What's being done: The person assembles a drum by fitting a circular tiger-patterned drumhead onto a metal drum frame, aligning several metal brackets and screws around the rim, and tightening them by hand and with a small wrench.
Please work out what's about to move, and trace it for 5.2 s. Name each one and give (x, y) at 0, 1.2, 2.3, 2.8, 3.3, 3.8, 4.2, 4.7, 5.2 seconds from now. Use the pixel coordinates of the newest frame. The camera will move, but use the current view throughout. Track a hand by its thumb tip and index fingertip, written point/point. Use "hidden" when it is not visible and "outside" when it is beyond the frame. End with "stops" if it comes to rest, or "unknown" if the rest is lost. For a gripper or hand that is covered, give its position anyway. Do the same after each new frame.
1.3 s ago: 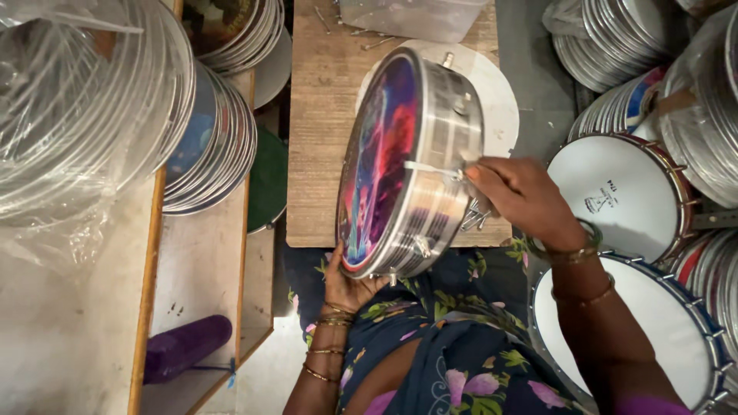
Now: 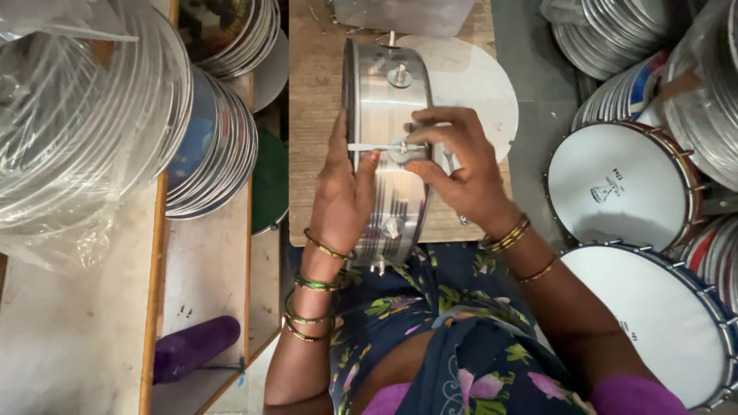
steel drum with colorful drumhead: (389, 156) (379, 170) (343, 195) (386, 169) (377, 166) (387, 166) (393, 175) (391, 177) (394, 182)
metal hook bracket bolt: (381, 146) (375, 219) (351, 281) (379, 271) (366, 264) (375, 261) (384, 257) stops
metal hook bracket bolt: hidden hidden hidden hidden hidden hidden hidden (511, 191) (536, 263)
left hand: (371, 152)/(341, 107) (342, 174)/(319, 139) (315, 225)/(290, 192) (348, 209)/(319, 177) (335, 205)/(308, 172) (350, 199)/(325, 167) (358, 200)/(336, 168) (361, 198)/(339, 159) (365, 199)/(343, 160)
right hand: (410, 161)/(418, 135) (387, 228)/(388, 211) (402, 182)/(387, 182) (440, 181)/(431, 178) (484, 206)/(486, 199) (465, 207)/(468, 201) (452, 203)/(448, 195) (524, 175)/(523, 158) (550, 236)/(544, 218)

